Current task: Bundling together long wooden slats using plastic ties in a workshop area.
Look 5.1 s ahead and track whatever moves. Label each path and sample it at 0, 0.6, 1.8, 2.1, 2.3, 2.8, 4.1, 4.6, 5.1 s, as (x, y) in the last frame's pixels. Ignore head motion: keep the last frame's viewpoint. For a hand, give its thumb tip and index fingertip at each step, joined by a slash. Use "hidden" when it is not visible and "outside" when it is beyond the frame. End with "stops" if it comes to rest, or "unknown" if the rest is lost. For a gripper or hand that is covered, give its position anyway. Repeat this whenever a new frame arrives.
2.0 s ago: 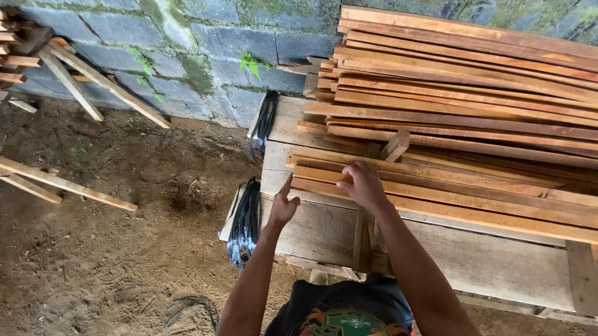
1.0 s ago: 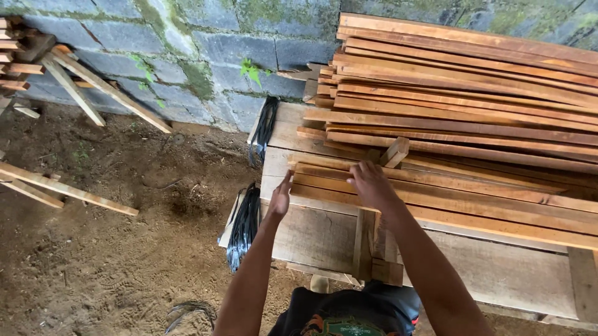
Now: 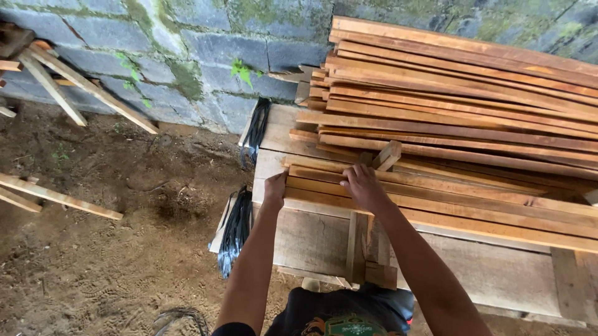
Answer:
orange wooden slat stack with dark knot: (448, 186) (448, 186) (445, 192) (443, 192) (444, 191) (444, 189) (473, 186) stops
left hand: (289, 168)/(288, 172) (284, 173)/(290, 164) (281, 173)/(282, 162) (285, 173)/(287, 161) (287, 172)/(287, 158) (283, 174)/(286, 164) (333, 206)/(338, 167) (341, 198)/(340, 159) (399, 208)/(407, 169)
right hand: (342, 185)/(346, 177) (346, 183)/(349, 175) (343, 178)/(348, 170) (346, 177)/(350, 169) (346, 175)/(348, 167) (343, 175)/(344, 164) (373, 212)/(385, 178) (382, 219)/(389, 180) (477, 222)/(481, 191)

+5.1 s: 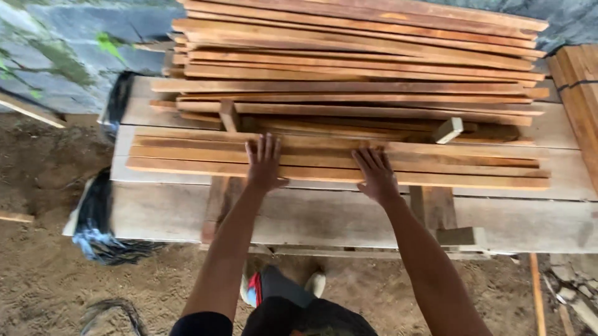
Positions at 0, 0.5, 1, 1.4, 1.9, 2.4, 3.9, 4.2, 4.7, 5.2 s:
pale wooden slat stack: (336, 175) (336, 175) (336, 175) (347, 182) (346, 182) (345, 183) (343, 189) (341, 198) (337, 212) (342, 225)
left hand: (284, 184)/(279, 141) (289, 189)/(289, 153) (294, 179)/(289, 148) (295, 181)/(289, 156) (292, 183)/(286, 169) (287, 187)/(287, 177) (279, 194)/(282, 183) (279, 200)/(277, 178) (258, 211)/(262, 195) (312, 222)/(312, 213)
right hand: (360, 185)/(353, 152) (371, 181)/(368, 160) (365, 186)/(368, 155) (416, 183)/(424, 194) (408, 181)/(407, 183) (402, 184)/(402, 180) (373, 195)/(381, 185) (380, 201)/(380, 183) (383, 214)/(384, 207) (330, 224)/(326, 221)

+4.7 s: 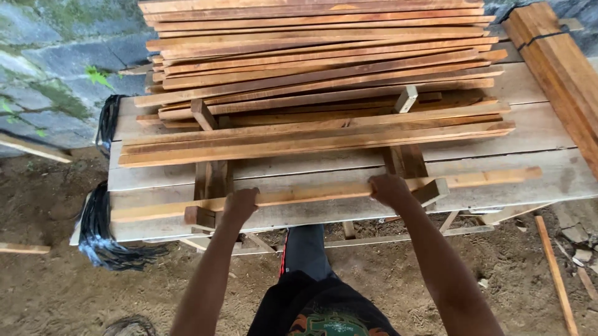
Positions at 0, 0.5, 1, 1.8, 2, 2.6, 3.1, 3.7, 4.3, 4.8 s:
dark brown wooden slat stack: (318, 145) (318, 145) (318, 145) (319, 157) (320, 155) (325, 155) (320, 164) (317, 159) (319, 170) (319, 177)
left hand: (255, 208)/(257, 193) (305, 210)/(305, 202) (250, 217)/(245, 203) (259, 168)/(262, 164) (262, 163)/(260, 158) (264, 166)/(265, 162) (263, 172)/(262, 162) (259, 164)/(260, 161) (269, 182)/(259, 179) (265, 179)/(257, 182)
right hand: (372, 194)/(372, 188) (322, 209)/(318, 207) (371, 205)/(376, 189) (386, 148)/(379, 163) (392, 142)/(380, 149) (396, 149)/(384, 145) (396, 156)/(395, 160) (350, 165)/(351, 149) (348, 171)/(355, 167) (352, 170)/(360, 171)

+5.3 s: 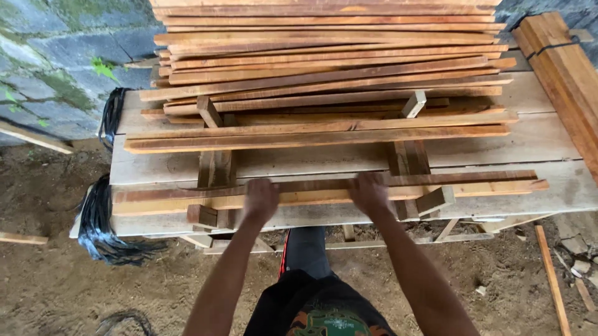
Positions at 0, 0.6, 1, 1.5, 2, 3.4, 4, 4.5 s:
dark brown wooden slat stack: (324, 185) (330, 182) (336, 175) stops
orange wooden slat stack: (318, 139) (318, 139) (318, 139) (327, 139) (332, 138) (328, 143) (331, 151) (334, 158)
left hand: (276, 187)/(270, 186) (253, 185)/(250, 186) (254, 177)/(250, 187) (266, 146)/(261, 138) (272, 147)/(272, 137) (281, 162)/(268, 153) (274, 157)/(266, 162) (318, 166)/(311, 167)
right hand: (350, 181)/(358, 183) (377, 174)/(383, 181) (380, 163)/(385, 173) (400, 132)/(386, 138) (408, 131)/(395, 143) (363, 155)/(378, 144) (373, 155)/(377, 156) (319, 166)/(327, 168)

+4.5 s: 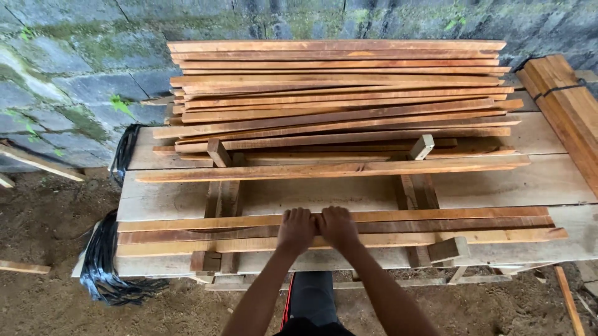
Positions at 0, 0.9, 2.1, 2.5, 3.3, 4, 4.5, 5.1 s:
orange wooden slat stack with dark knot: (333, 170) (333, 170) (337, 184) (330, 179) (330, 183) (328, 189) (325, 190) (323, 196)
left hand: (317, 219)/(310, 220) (256, 207)/(252, 218) (270, 193)/(271, 180) (267, 190)/(267, 176) (269, 184)/(261, 184) (263, 189)/(259, 194) (264, 188)/(259, 193) (256, 201)/(259, 198)
right hand: (318, 218)/(327, 219) (378, 198)/(388, 207) (406, 182)/(395, 181) (367, 178)/(368, 178) (361, 182)/(373, 180) (368, 183)/(372, 186) (368, 186)/(374, 186) (344, 194)/(354, 191)

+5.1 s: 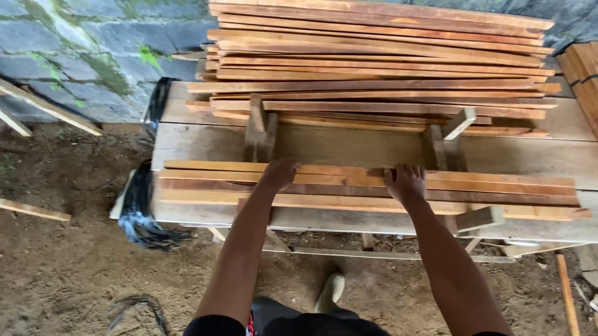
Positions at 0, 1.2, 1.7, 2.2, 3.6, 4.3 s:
orange wooden slat stack with dark knot: (366, 172) (358, 179) (346, 173) (324, 182) stops
black plastic tie: hidden hidden hidden (164, 209) (168, 169) (213, 193)
left hand: (294, 170)/(296, 168) (191, 174)/(201, 164) (191, 189)/(196, 181) (170, 205)/(165, 208) (140, 259)/(142, 256) (193, 246)/(208, 244)
right hand: (386, 173)/(396, 171) (275, 177)/(291, 169) (284, 172)/(297, 168) (254, 179)/(279, 162) (190, 113)/(190, 122) (228, 134)/(225, 137)

